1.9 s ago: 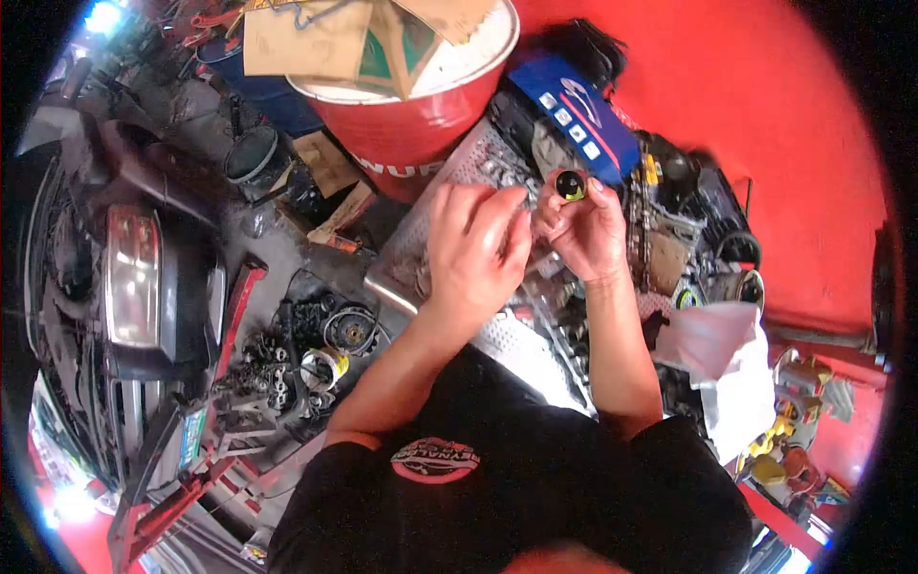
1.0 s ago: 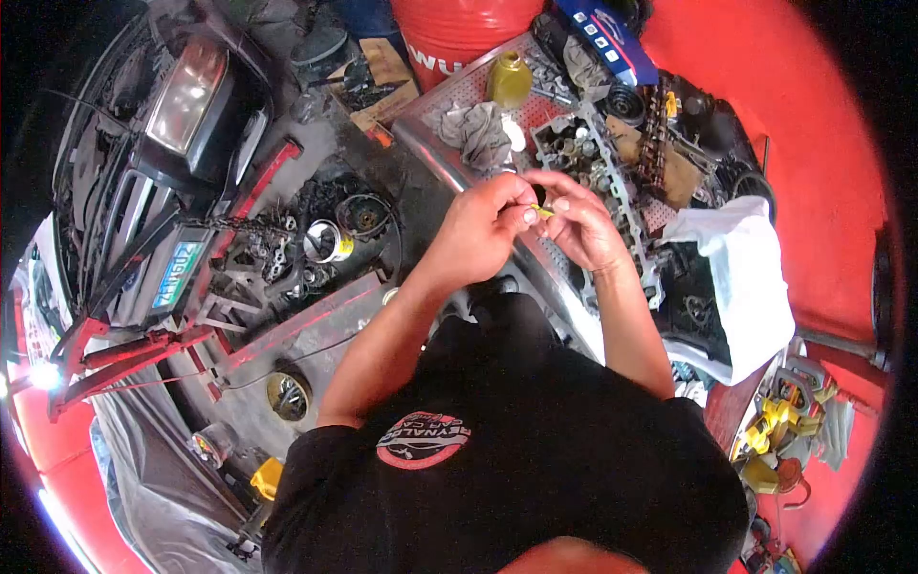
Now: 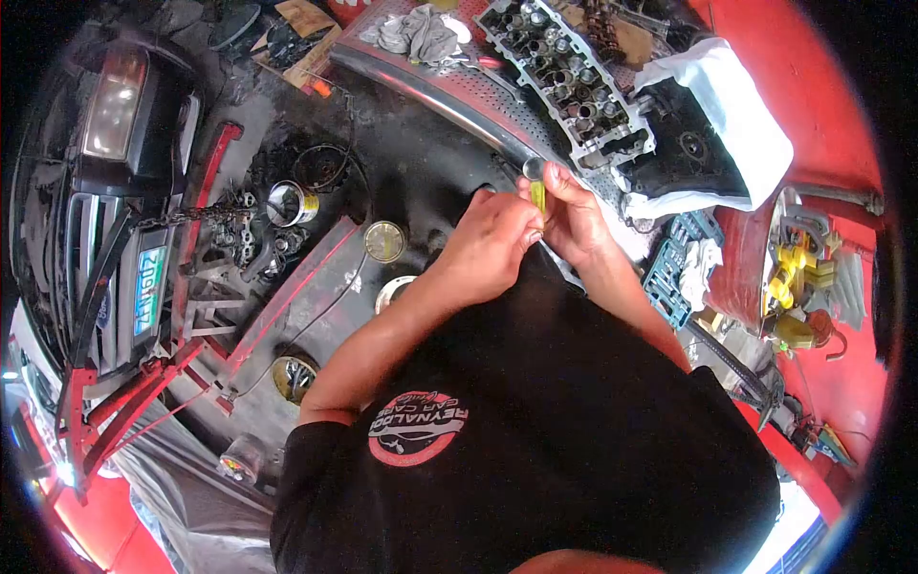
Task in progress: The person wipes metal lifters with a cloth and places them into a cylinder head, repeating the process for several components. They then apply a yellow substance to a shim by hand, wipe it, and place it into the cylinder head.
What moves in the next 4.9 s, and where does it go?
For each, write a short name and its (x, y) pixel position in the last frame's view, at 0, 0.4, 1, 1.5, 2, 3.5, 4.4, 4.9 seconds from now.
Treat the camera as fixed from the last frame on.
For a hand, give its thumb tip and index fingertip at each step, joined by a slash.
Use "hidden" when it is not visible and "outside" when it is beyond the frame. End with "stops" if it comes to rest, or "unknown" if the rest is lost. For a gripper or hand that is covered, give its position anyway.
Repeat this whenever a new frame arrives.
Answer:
round metal valve lifter: (535, 171) (540, 146) (527, 154) (494, 51) hidden hidden hidden hidden
yellow tape strip: (538, 197) (549, 222) (339, 137) (309, 129) stops
crumpled grey rag: (419, 34) (419, 34) (419, 34) (419, 34) (405, 8) (398, 5) (407, 31) (402, 32)
left hand: (531, 232)/(532, 223) (533, 248)/(533, 242) (289, 180)/(260, 166) (423, 46)/(410, 27) (465, 2)/outside outside (411, 58)/(405, 64) (339, 101)/(336, 105)
right hand: (551, 165)/(542, 171) (548, 133)/(532, 147) (548, 143)/(532, 158) (503, 44)/(495, 48) (467, 8)/(451, 11) (453, 15)/(458, 26) (428, 45)/(422, 43) (413, 46)/(412, 44)

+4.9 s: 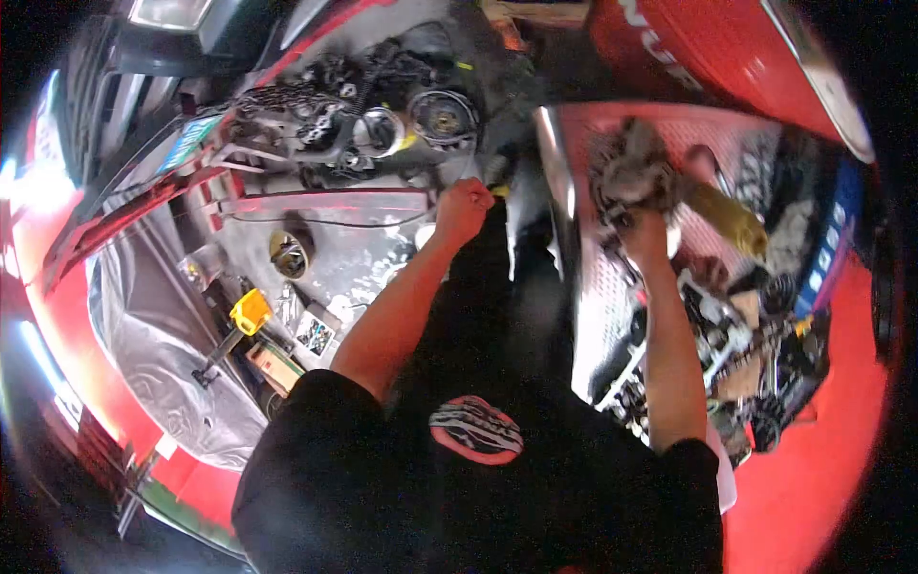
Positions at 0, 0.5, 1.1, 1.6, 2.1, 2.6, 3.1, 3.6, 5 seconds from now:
yellow tape strip: (463, 65) (463, 65) (509, 68) (606, 88) (636, 102) (662, 117) (683, 130) stops
crumpled grey rag: (631, 172) (656, 232) (645, 214) (635, 201) (644, 193) (653, 241) (676, 248) (664, 253) (652, 221)
left hand: (490, 200)/(484, 197) (456, 76)/(446, 76) (465, 67)/(458, 67) (604, 88)/(609, 82) (679, 140)/(680, 132) (706, 136)/(709, 128) (696, 286)/(697, 285) (712, 286)/(718, 290) (639, 300)/(686, 324)
right hand: (615, 225)/(618, 215) (630, 248)/(642, 229) (617, 219)/(633, 209) (622, 216)/(636, 215) (628, 198)/(634, 199) (638, 329)/(629, 348) (685, 319)/(678, 294) (669, 319)/(680, 310) (650, 290)/(643, 267)

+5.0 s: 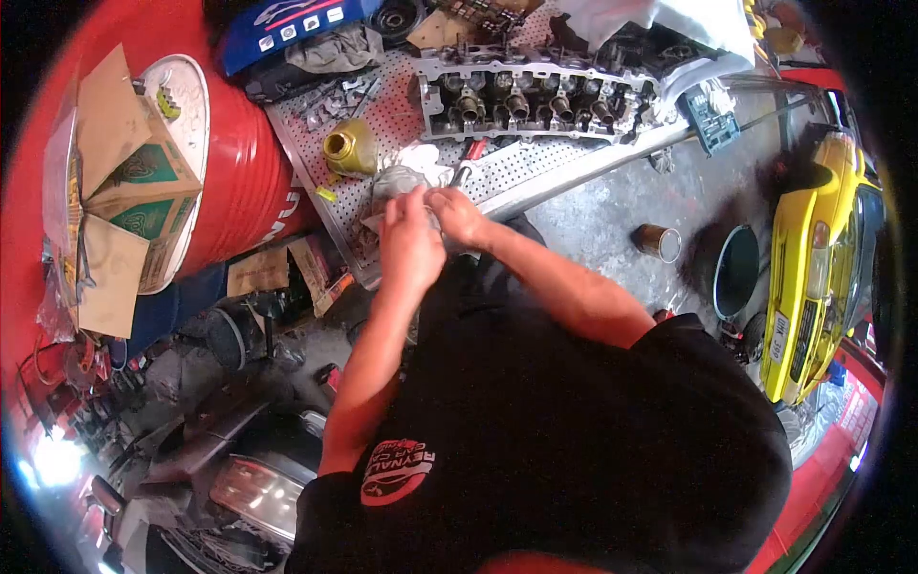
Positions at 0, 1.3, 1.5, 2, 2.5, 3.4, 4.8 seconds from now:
left hand: (423, 232)/(418, 181) (609, 187)/(598, 178) (624, 191)/(613, 189) (616, 184)/(605, 180) (560, 134)/(542, 135) (553, 124)/(542, 131) (551, 122)/(541, 124)
right hand: (431, 197)/(423, 204) (594, 163)/(589, 178) (613, 169)/(607, 181) (603, 149)/(599, 165) (519, 15)/(525, 24) (492, 34)/(509, 52) (496, 45)/(503, 57)

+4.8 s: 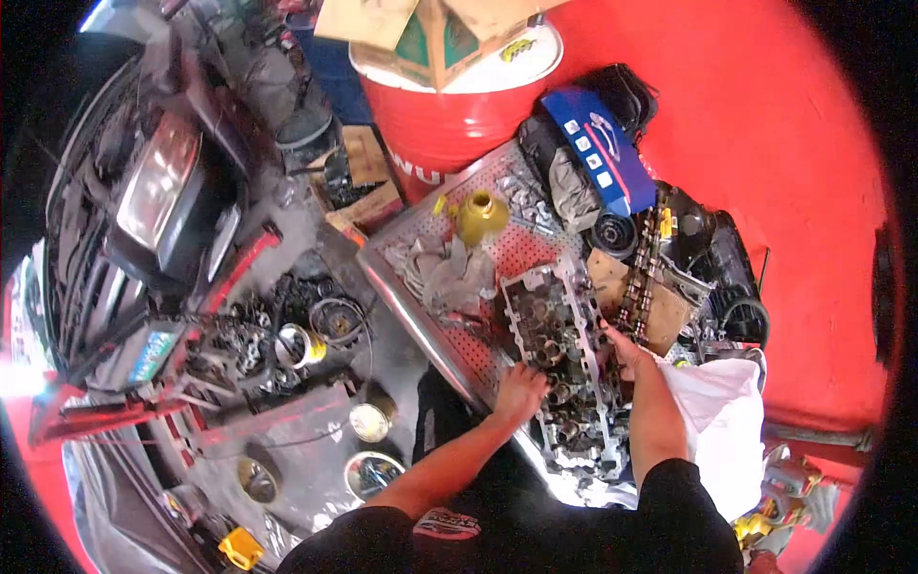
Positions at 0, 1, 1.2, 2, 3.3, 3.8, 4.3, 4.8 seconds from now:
round metal valve lifter: hidden (519, 48) (574, 128) (566, 539) (546, 560) (538, 571) (564, 542) (560, 566)
yellow tape strip: hidden (519, 47) (572, 124) hidden (533, 563) (528, 573) (558, 539) (548, 570)
left hand: (546, 389)/(541, 381) (534, 54)/(518, 50) (565, 142)/(565, 112) (531, 546)/(567, 541) (515, 563)/(529, 571) (515, 572)/outside (520, 567)/outside (537, 571)/outside
right hand: (604, 322)/(597, 335) (667, 341)/(662, 342) (637, 268)/(640, 262) (562, 543)/(577, 525) (538, 562)/(548, 547) outside/(542, 560) (554, 551)/(566, 540) (552, 569)/(573, 552)

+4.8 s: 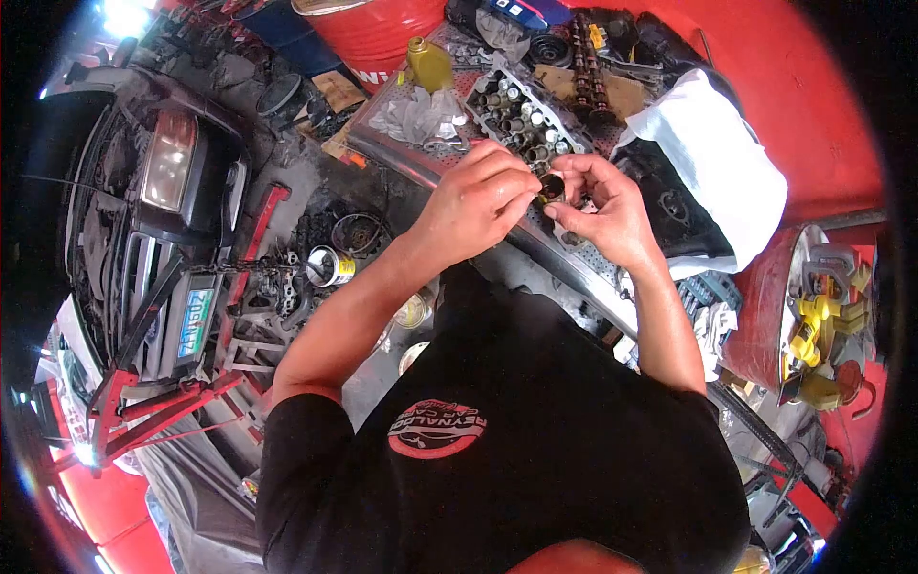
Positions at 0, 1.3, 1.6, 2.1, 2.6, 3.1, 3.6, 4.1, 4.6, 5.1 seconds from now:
round metal valve lifter: (551, 187) (492, 107) (483, 95) (474, 86) (459, 96) (444, 101) (438, 112) (454, 119) (447, 104) (453, 109)
yellow tape strip: (542, 198) hidden hidden hidden hidden (440, 100) (431, 114) (450, 118) (445, 103) (458, 114)
left hand: (526, 197)/(536, 187) (485, 112)/(481, 114) (472, 95)/(473, 105) (457, 85)/(464, 81) (450, 98)/(450, 100) (418, 91)/(431, 72) (423, 100)/(422, 90) (428, 94)/(447, 62) (440, 91)/(445, 72) (444, 99)/(445, 84)
right hand: (554, 212)/(556, 168) (496, 128)/(487, 88) (485, 113)/(488, 77) (471, 102)/(479, 68) (450, 106)/(455, 73) (451, 115)/(475, 101) (440, 124)/(457, 107) (452, 122)/(466, 114) stops

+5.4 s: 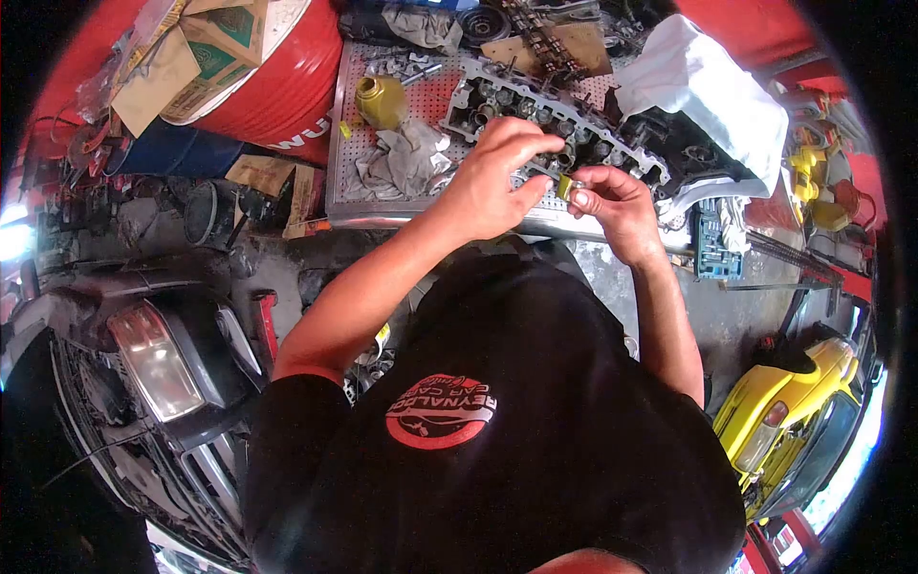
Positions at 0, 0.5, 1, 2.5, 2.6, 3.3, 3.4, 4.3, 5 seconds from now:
round metal valve lifter: (571, 188) (567, 198) (563, 200) (575, 190) (570, 199) (559, 205) (555, 207) (566, 178) (613, 184)
yellow tape strip: (564, 188) (559, 199) (556, 201) (567, 186) (563, 196) (551, 202) (552, 199) (555, 175) (616, 208)
left hand: (547, 180)/(561, 150) (551, 189)/(550, 180) (548, 186)/(557, 164) (529, 190)/(539, 173) (538, 187)/(551, 156) (542, 201)/(541, 184) (538, 199)/(537, 184) (531, 197)/(532, 135) (609, 234)/(620, 225)
right hand: (575, 195)/(575, 180) (572, 205)/(568, 188) (567, 204)/(563, 187) (576, 191)/(575, 196) (573, 200)/(572, 203) (559, 208)/(561, 211) (555, 205)/(558, 208) (579, 167)/(562, 168) (635, 175)/(609, 183)

